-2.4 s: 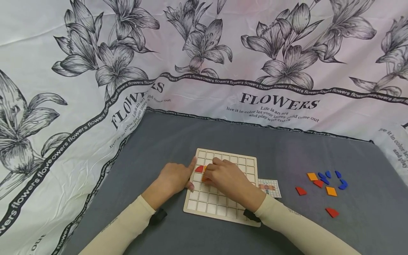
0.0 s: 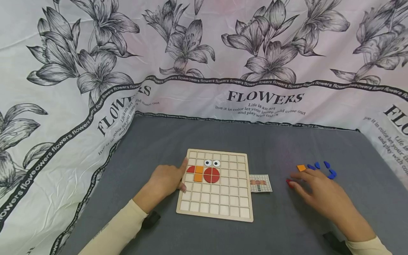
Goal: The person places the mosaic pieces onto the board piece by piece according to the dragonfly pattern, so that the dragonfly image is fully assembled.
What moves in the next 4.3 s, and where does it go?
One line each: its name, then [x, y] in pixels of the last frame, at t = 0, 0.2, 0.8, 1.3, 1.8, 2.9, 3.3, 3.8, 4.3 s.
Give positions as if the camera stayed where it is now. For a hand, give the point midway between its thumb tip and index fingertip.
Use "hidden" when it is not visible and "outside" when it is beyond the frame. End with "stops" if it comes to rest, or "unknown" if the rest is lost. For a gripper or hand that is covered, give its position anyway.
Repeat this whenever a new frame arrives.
red quarter-circle tile: [288, 182] [288, 182] [286, 183] [289, 183] [290, 184] [277, 180] [261, 176] [235, 171] [212, 173]
right hand: [290, 181] [291, 184] [288, 185] [291, 184] [291, 185] [279, 183] [262, 178] [237, 174] [214, 175]

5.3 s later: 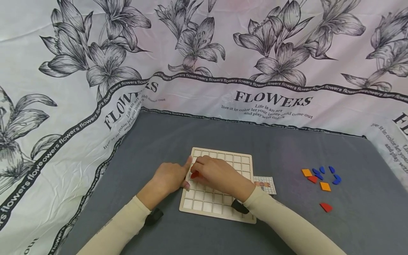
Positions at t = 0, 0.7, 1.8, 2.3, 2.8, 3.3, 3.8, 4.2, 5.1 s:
right hand: [197, 177] [196, 179] [204, 178] [240, 168] [272, 160] [311, 164] [327, 182] [326, 188] [322, 186]

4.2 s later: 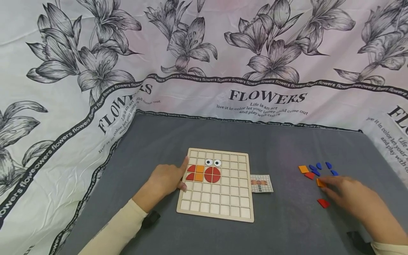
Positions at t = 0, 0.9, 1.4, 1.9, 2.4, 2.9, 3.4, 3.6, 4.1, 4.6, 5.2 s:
orange square tile: [320, 183] [318, 180] [320, 182] [316, 183] [284, 174] [257, 170] [241, 166] [235, 165] [227, 169] stops
right hand: [322, 184] [319, 182] [321, 184] [315, 185] [286, 178] [259, 172] [244, 168] [239, 168] [231, 170] [228, 171] [228, 172]

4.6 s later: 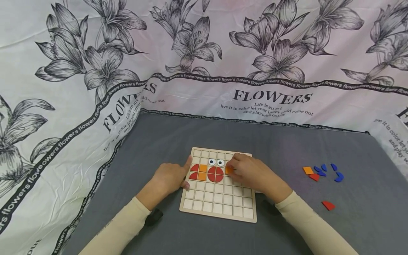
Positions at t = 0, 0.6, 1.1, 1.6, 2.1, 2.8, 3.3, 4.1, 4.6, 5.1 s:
red quarter-circle tile: [314, 177] [314, 177] [314, 177] [314, 177] [314, 177] [314, 177] [314, 177] [308, 181] [308, 180] [302, 182]
right hand: [231, 171] [231, 172] [231, 172] [253, 170] [298, 171] [319, 181] [316, 180] [309, 183] [308, 182] [302, 184]

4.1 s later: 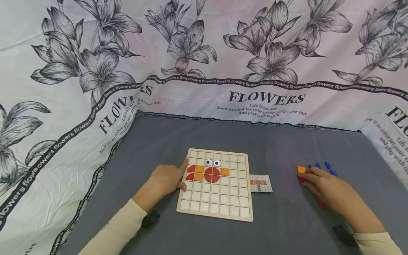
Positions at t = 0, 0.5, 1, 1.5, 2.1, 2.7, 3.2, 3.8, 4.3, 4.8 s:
red quarter-circle tile: [302, 179] [302, 179] [296, 181] [275, 177] [250, 172] [237, 172] [234, 172] stops
right hand: [303, 182] [302, 181] [297, 183] [276, 180] [251, 175] [240, 173] [237, 174] [235, 174] [235, 175] [240, 168]

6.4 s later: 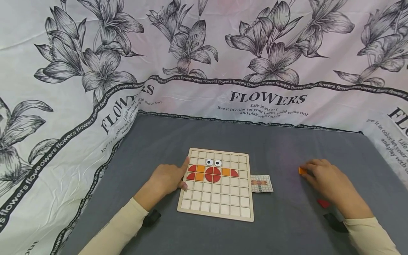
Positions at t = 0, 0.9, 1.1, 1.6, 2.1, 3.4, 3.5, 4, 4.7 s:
orange square tile: [302, 171] [297, 175] [293, 177] [279, 178] [258, 183] [224, 180] stops
right hand: [302, 172] [298, 177] [293, 179] [281, 180] [262, 186] [230, 180] stops

